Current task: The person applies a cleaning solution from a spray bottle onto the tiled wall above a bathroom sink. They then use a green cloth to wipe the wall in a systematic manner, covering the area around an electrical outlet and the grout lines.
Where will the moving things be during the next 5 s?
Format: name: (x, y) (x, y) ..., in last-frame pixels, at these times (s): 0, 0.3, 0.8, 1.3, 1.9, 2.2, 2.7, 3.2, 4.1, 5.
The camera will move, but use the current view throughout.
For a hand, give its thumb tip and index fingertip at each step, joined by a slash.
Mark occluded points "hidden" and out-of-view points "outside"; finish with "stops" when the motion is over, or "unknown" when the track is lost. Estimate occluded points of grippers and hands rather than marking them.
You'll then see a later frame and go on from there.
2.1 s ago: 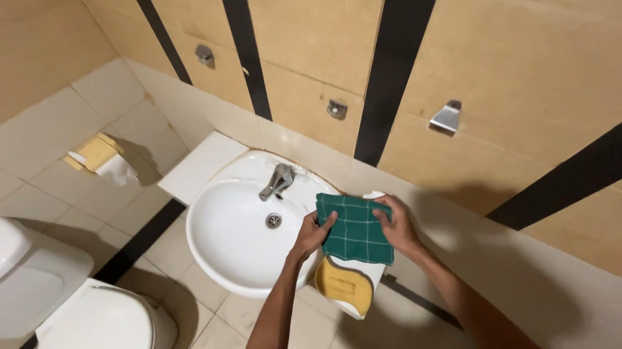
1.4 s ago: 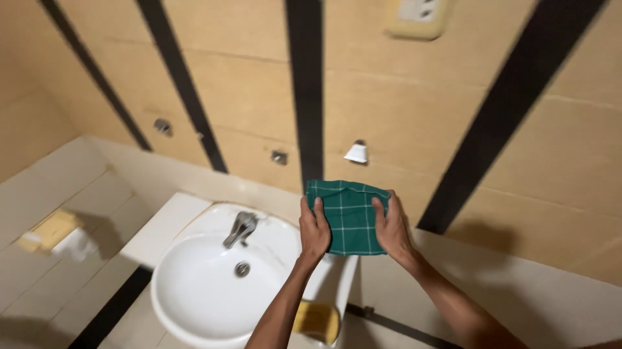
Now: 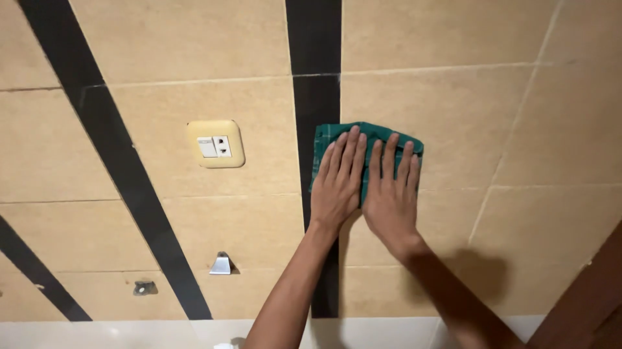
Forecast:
green checked cloth: (365, 163) (365, 162) (322, 131) (310, 168) (322, 118) (318, 112) (324, 163) (346, 117) (376, 161) (455, 116)
left hand: (354, 169)/(358, 134) (362, 170)/(359, 134) (313, 135)/(305, 97) (305, 173)/(293, 143) (315, 124)/(305, 83) (313, 117)/(302, 76) (319, 166)/(312, 135) (343, 123)/(334, 85) (372, 167)/(366, 134) (457, 122)/(453, 77)
right hand: (372, 179)/(380, 143) (367, 175)/(384, 138) (318, 138)/(332, 92) (311, 174)/(312, 137) (322, 122)/(329, 78) (320, 117)/(324, 73) (327, 165)/(331, 133) (349, 125)/(356, 81) (381, 167)/(388, 135) (460, 121)/(477, 78)

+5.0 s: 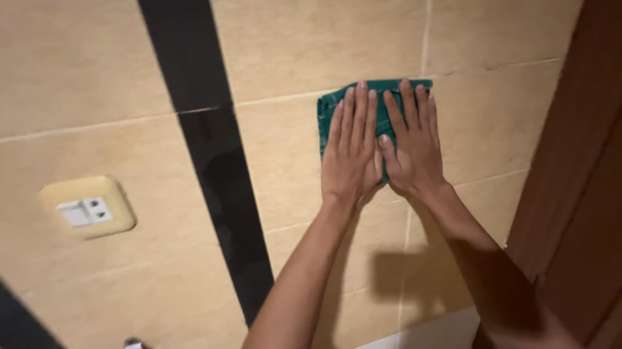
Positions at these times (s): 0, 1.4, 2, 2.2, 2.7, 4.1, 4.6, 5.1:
green checked cloth: (376, 131) (297, 190) (293, 176) (303, 203) (313, 191) (391, 155) (413, 172) (410, 207)
left hand: (379, 136)/(368, 92) (293, 196)/(287, 162) (291, 185)/(279, 148) (299, 211)/(292, 176) (311, 197)/(304, 158) (398, 158)/(393, 115) (422, 177)/(416, 136) (407, 220)/(412, 178)
right hand: (381, 135)/(390, 93) (301, 196)/(300, 158) (297, 185)/(293, 144) (306, 208)/(305, 172) (318, 197)/(316, 158) (398, 161)/(405, 117) (421, 178)/(429, 137) (413, 210)/(422, 176)

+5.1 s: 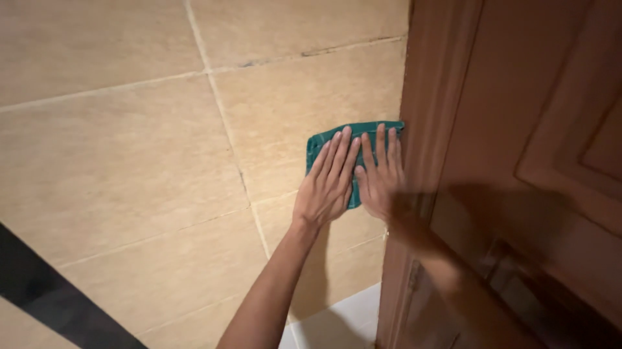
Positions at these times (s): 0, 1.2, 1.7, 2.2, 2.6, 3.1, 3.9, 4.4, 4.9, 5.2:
green checked cloth: (354, 164) (214, 180) (124, 206) (152, 206) (183, 238) (167, 219) (189, 261) (188, 261) (233, 226) (294, 200)
left hand: (350, 176)/(353, 137) (183, 190)/(179, 152) (89, 222)/(77, 181) (143, 211)/(114, 181) (173, 243)/(150, 217) (166, 224)/(134, 197) (180, 268)/(159, 239) (184, 267)/(158, 241) (232, 235)/(209, 207) (293, 208)/(276, 178)
right hand: (359, 166)/(366, 135) (220, 203)/(215, 152) (127, 221)/(113, 170) (155, 212)/(143, 171) (185, 243)/(176, 211) (173, 223)/(148, 192) (193, 267)/(186, 238) (193, 265)/(183, 242) (241, 233)/(233, 208) (302, 206)/(301, 178)

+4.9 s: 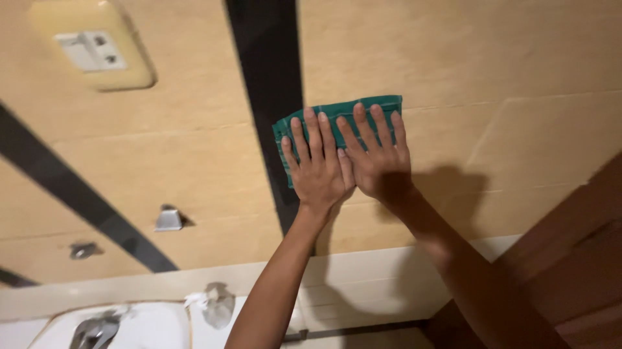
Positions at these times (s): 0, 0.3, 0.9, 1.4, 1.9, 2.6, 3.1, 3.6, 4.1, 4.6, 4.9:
green checked cloth: (340, 142) (414, 122) (523, 106) (515, 101) (411, 108) (284, 147) (276, 164) (285, 180) (307, 130) (330, 141) (335, 158)
left hand: (338, 150)/(319, 116) (414, 131)/(405, 91) (535, 109)/(551, 63) (496, 109)/(538, 62) (396, 120)/(413, 74) (267, 155)/(264, 119) (268, 181)/(256, 145) (283, 211)/(269, 169) (294, 162)/(290, 113) (311, 168)/(315, 127) (316, 184)/(321, 146)
right hand: (345, 150)/(343, 121) (416, 132)/(426, 97) (514, 110)/(541, 77) (509, 112)/(540, 69) (399, 126)/(423, 82) (289, 167)/(279, 128) (278, 189)/(269, 149) (295, 212)/(277, 170) (323, 164)/(305, 114) (339, 176)/(328, 133) (343, 189)/(333, 152)

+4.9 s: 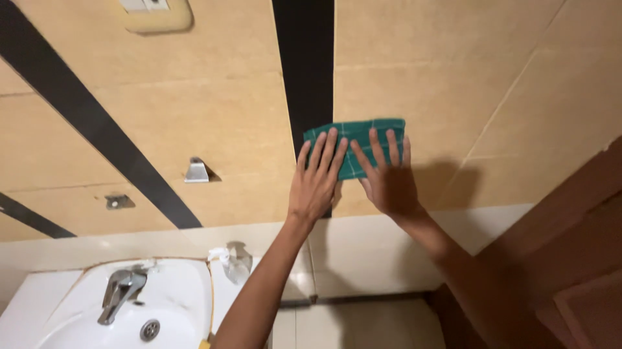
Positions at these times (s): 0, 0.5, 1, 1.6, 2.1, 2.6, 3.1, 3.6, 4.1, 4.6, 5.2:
green checked cloth: (355, 149) (365, 107) (409, 60) (456, 99) (381, 113) (326, 128) (399, 121) (430, 153) (365, 162) (271, 165) (222, 208)
left hand: (335, 174)/(342, 137) (332, 126)/(355, 88) (380, 89)/(401, 48) (437, 117)/(456, 85) (353, 130)/(372, 99) (298, 154)/(307, 123) (377, 150)/(393, 120) (410, 171)/(424, 145) (339, 175)/(355, 150) (241, 184)/(248, 152) (219, 243)/(194, 212)
right hand: (361, 180)/(353, 143) (380, 136)/(366, 94) (439, 90)/(427, 46) (460, 131)/(472, 92) (387, 146)/(387, 105) (351, 148)/(322, 120) (434, 146)/(406, 112) (431, 183)/(442, 147) (367, 192)/(370, 157) (281, 197)/(270, 160) (239, 224)/(205, 205)

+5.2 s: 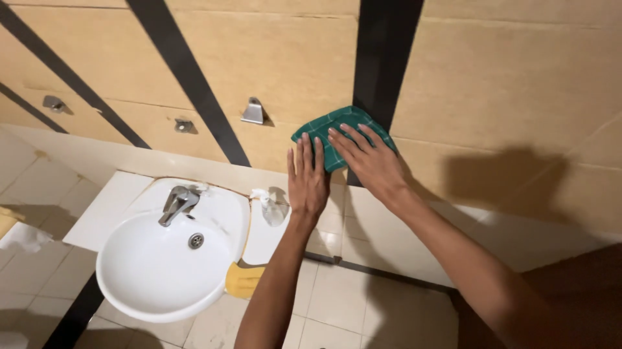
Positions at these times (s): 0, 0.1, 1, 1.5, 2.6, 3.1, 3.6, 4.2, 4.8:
green checked cloth: (341, 141) (351, 141) (501, 110) (545, 145) (368, 116) (361, 126) (367, 130) (440, 149) (521, 173)
left hand: (328, 171)/(315, 138) (335, 175)/(322, 141) (464, 143)/(480, 111) (516, 162)/(542, 134) (331, 132)/(351, 104) (327, 144)/(345, 115) (340, 154)/(352, 126) (404, 168)/(426, 146) (481, 182)/(513, 160)
right hand: (355, 159)/(331, 134) (366, 159)/(338, 133) (529, 135)/(512, 101) (562, 186)/(558, 145) (376, 147)/(376, 107) (367, 155)/(371, 115) (395, 150)/(377, 120) (474, 171)/(456, 142) (516, 205)/(534, 173)

